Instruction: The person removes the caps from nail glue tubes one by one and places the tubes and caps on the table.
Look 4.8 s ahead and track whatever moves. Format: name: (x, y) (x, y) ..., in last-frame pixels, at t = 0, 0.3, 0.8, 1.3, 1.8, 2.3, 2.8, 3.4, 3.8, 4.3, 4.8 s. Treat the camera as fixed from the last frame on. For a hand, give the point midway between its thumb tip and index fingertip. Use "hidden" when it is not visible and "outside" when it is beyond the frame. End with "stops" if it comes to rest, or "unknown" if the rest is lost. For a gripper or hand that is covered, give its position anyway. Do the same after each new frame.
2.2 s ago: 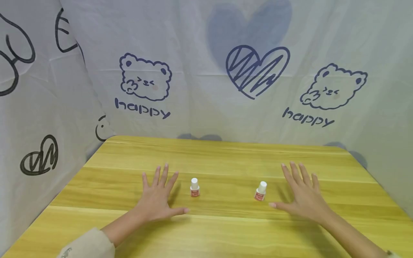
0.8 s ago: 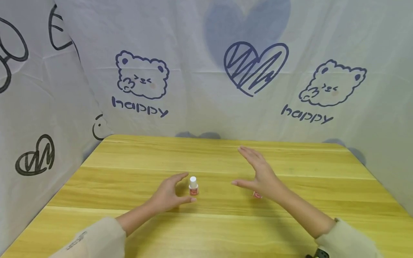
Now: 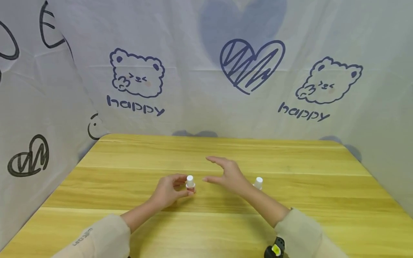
right hand: (203, 166) (199, 167) (192, 173) (189, 175) stops

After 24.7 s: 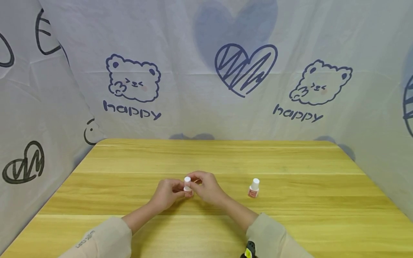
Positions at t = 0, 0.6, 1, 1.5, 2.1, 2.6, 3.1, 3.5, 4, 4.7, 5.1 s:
white nail glue cap with brush: (187, 181) (189, 178) (190, 176) (193, 176) (196, 179) (198, 182) (201, 185) (203, 185) stops
right hand: (186, 178) (186, 176) (187, 175) (190, 173) (193, 177) (196, 181) (196, 185) (198, 184) (200, 183) stops

